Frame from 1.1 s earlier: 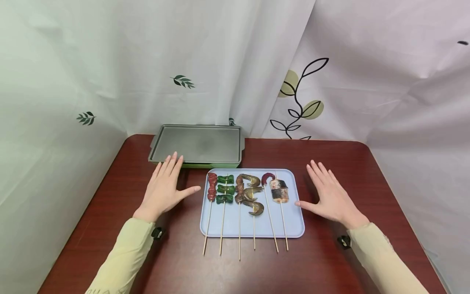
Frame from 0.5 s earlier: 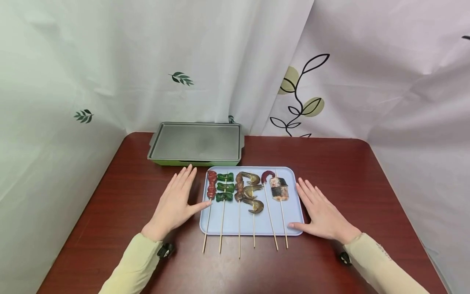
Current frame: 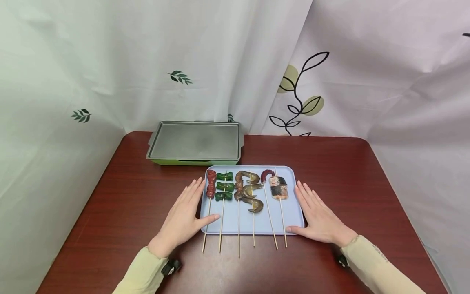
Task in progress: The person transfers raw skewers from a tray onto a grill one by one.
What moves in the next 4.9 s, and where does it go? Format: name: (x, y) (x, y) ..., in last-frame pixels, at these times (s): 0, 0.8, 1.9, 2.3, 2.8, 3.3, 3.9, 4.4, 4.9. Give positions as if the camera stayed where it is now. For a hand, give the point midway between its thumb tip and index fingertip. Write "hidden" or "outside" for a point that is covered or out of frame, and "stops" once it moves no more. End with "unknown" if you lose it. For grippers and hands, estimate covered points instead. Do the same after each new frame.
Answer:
red meat skewer: (211, 192) (211, 192) (212, 192) (212, 192) (212, 192) (212, 190) (214, 184) (198, 163) (177, 146)
left hand: (207, 199) (209, 211) (206, 220) (208, 219) (205, 221) (204, 222) (203, 218) (188, 196) (168, 175)

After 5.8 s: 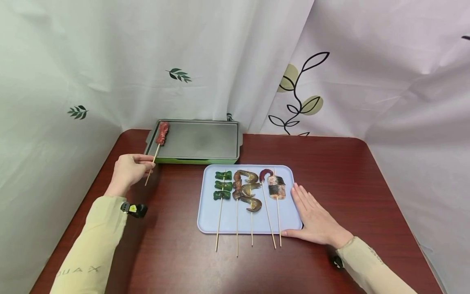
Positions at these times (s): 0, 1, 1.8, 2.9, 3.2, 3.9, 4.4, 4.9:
left hand: (147, 162) (146, 160) (163, 160) (203, 202) (206, 208) (216, 218) stops

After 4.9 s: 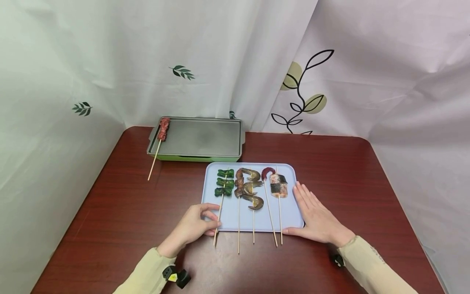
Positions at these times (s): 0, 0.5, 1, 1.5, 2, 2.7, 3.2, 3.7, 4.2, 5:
green pepper skewer: (223, 191) (221, 188) (224, 186) (220, 177) (200, 152) (177, 136) stops
left hand: (217, 218) (214, 216) (214, 217) (209, 210) (189, 183) (167, 159) (164, 157) (162, 155) (179, 162) (204, 187)

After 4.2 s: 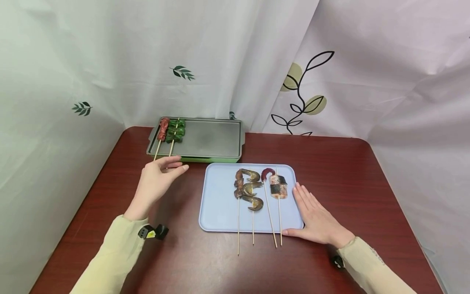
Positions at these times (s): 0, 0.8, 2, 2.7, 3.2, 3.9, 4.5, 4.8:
brown meat skewer: (239, 192) (239, 192) (239, 192) (239, 192) (239, 192) (237, 193) (234, 188) (232, 184)
left hand: (179, 162) (203, 188) (230, 215) (237, 218) (236, 219) (231, 222) (224, 220) (221, 216)

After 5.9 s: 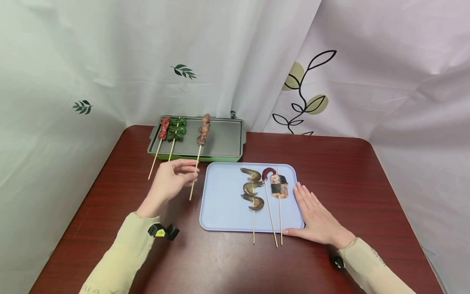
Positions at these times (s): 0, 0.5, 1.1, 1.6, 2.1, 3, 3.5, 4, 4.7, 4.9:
brown meat skewer: (202, 139) (193, 134) (188, 135) stops
left hand: (193, 169) (182, 158) (178, 157) (177, 156) (175, 148) (216, 174) (244, 210) (254, 222) (253, 223) (250, 222)

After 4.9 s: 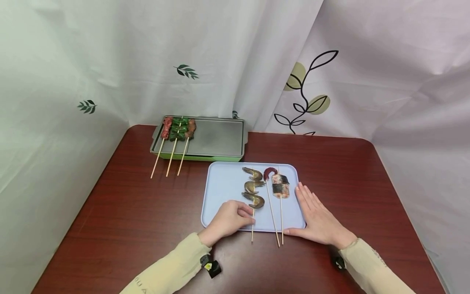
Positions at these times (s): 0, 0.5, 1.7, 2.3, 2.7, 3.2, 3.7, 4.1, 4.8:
shrimp skewer: (254, 189) (248, 183) (208, 132) (200, 127) (201, 133) (203, 137) stops
left hand: (252, 221) (237, 215) (194, 165) (187, 152) (189, 155) (190, 159) (191, 158) (193, 157) (231, 191)

